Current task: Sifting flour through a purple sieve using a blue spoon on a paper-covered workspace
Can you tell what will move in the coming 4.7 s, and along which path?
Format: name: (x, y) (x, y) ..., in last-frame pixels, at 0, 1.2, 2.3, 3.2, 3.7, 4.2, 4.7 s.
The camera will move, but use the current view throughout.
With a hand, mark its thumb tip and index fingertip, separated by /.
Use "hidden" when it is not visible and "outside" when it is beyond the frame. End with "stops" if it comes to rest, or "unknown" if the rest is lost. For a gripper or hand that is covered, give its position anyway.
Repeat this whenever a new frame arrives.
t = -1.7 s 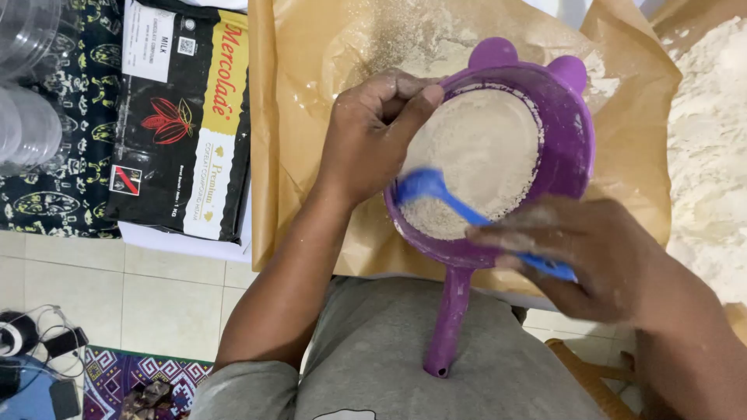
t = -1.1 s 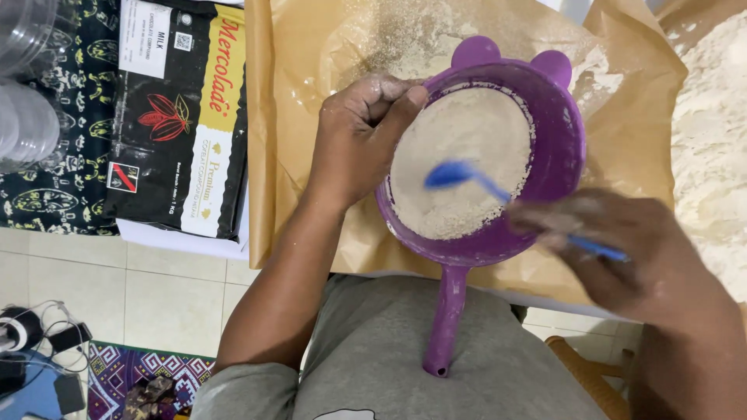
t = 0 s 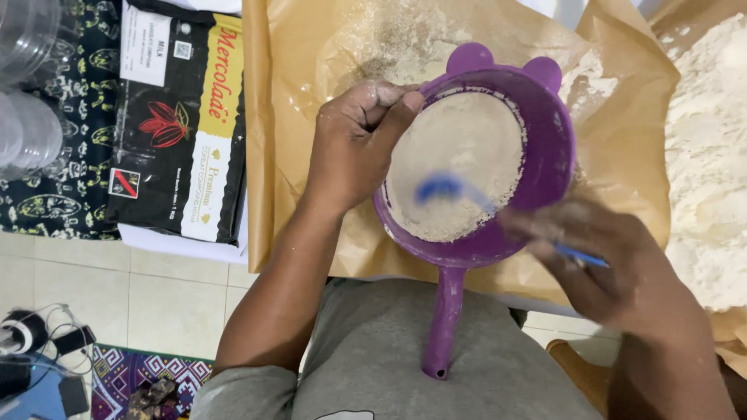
purple plastic sieve: (474, 167) (486, 175) (484, 175) (463, 171) (467, 174) (471, 173) (449, 163)
blue plastic spoon: (500, 215) (573, 184) (483, 209) (575, 174) (550, 169) (533, 156) (548, 157)
left hand: (415, 99)/(411, 119) (434, 103)/(440, 103) (443, 105)/(442, 104) (391, 101)/(398, 94) (407, 107)/(410, 111) (414, 103)/(411, 120) (375, 91)/(379, 97)
right hand: (529, 254)/(511, 217) (601, 227)/(569, 197) (519, 189)/(487, 205) (601, 200)/(585, 210) (583, 156)/(563, 160) (554, 142)/(537, 155) (668, 132)/(716, 119)

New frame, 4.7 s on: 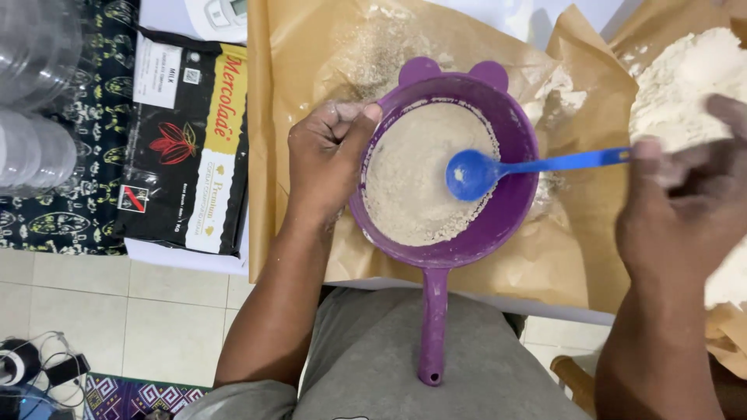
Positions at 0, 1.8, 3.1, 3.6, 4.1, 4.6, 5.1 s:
purple plastic sieve: (444, 171) (434, 126) (470, 152) (469, 132) (461, 149) (475, 125) (471, 157)
blue plastic spoon: (535, 166) (510, 142) (545, 207) (622, 201) (646, 204) stops
left hand: (374, 108)/(377, 113) (347, 73)/(349, 79) (405, 83)/(406, 84) (399, 83)/(398, 93) (387, 81)/(375, 106) (398, 78)/(390, 98) (403, 87)/(401, 92)
right hand: (640, 139)/(681, 126) outside (597, 272)/(574, 251) (680, 260)/(648, 227) (724, 266)/(697, 241) (727, 272)/(699, 248) (732, 274)/(697, 245)

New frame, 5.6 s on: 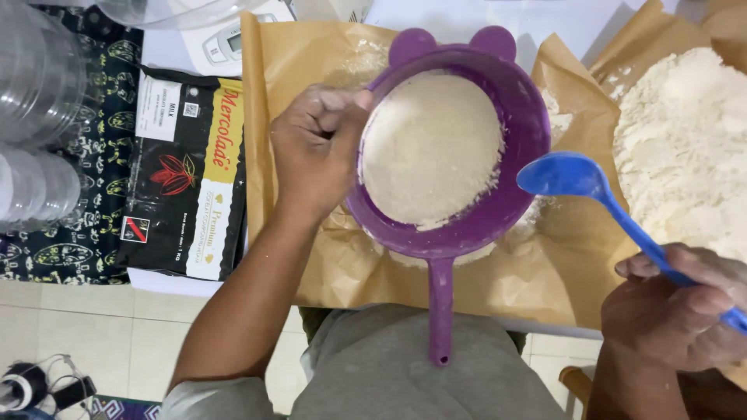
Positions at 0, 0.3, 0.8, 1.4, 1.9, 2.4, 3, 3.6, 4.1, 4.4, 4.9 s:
purple plastic sieve: (446, 153) (457, 186) (464, 193) (456, 189) (455, 191) (454, 186) (461, 193) (463, 192) (459, 190) (460, 192) (455, 203)
blue plastic spoon: (630, 228) (589, 203) (471, 191) (545, 181) (455, 235) (488, 241) (494, 242) (498, 200) (448, 237) (541, 193) (482, 275)
left hand: (369, 111)/(378, 114) (405, 127)/(404, 135) (417, 129)/(418, 133) (404, 126)/(406, 136) (403, 130)/(406, 133) (392, 129)/(392, 136) (407, 132)/(409, 136) (408, 131)/(412, 134) (403, 133)/(401, 141) (396, 135)/(393, 152) (396, 141)/(390, 159)
right hand: (710, 294)/(684, 256) (642, 247)/(618, 219) (490, 214)/(474, 204) (551, 202)/(532, 203) (490, 263)/(469, 241) (510, 287)/(493, 279) (517, 259)/(497, 257) (513, 245)/(499, 217) (477, 272)/(462, 255) (555, 234)/(540, 213) (521, 291)/(504, 278)

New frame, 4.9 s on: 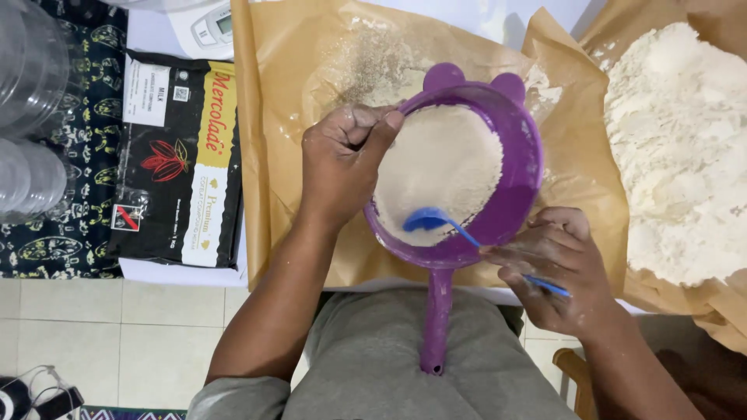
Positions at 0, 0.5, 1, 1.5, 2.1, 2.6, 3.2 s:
purple plastic sieve: (453, 176) (460, 176) (463, 178) (464, 177) (451, 161) (441, 160) (426, 136)
blue plastic spoon: (481, 247) (557, 186) (555, 192) (467, 223) (527, 150) (526, 137) (509, 166)
left hand: (393, 116)/(387, 135) (400, 123)/(392, 115) (405, 118)/(400, 115) (418, 123)/(414, 122) (391, 106)/(372, 133) (379, 110)/(367, 130) (361, 70)/(357, 72)
right hand: (520, 260)/(503, 249) (577, 223)/(556, 211) (560, 219)/(545, 214) (491, 203)/(463, 217) (564, 114)/(526, 141) (556, 103)/(529, 130) (524, 195)/(513, 187)

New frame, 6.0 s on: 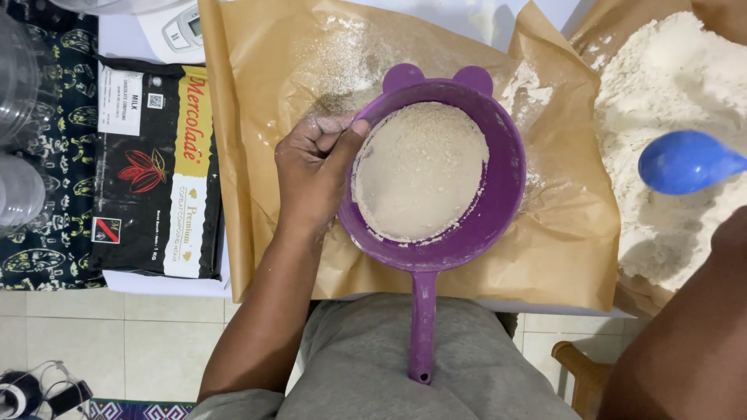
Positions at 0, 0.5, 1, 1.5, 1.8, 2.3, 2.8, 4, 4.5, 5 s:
blue plastic spoon: hidden hidden (669, 84) (660, 78) (639, 75) (611, 72) (607, 93) hidden hidden (559, 75)
left hand: (366, 121)/(361, 116) (367, 123)/(361, 119) (362, 123)/(362, 120) (362, 123)/(363, 123) (364, 124)/(362, 126) (360, 123)/(359, 120) (361, 125)/(359, 123) (372, 128)/(366, 120) (376, 129)/(369, 122) (383, 122)/(384, 121)

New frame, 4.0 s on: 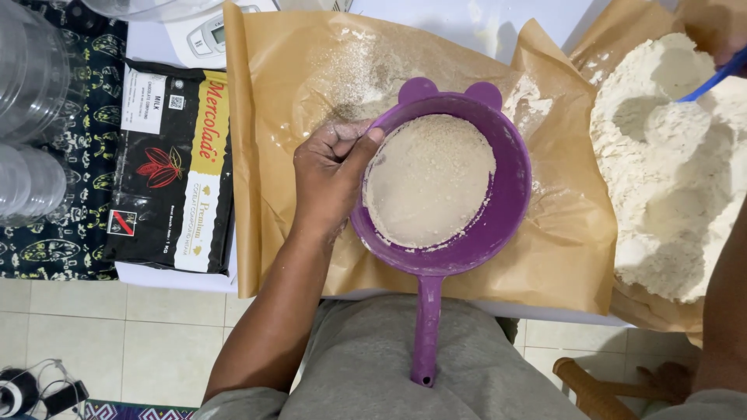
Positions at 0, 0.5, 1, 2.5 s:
blue plastic spoon: hidden hidden (560, 89) (454, 221)
left hand: (381, 133)/(375, 126) (385, 135)/(378, 128) (392, 128)/(392, 128) (382, 130)/(380, 130)

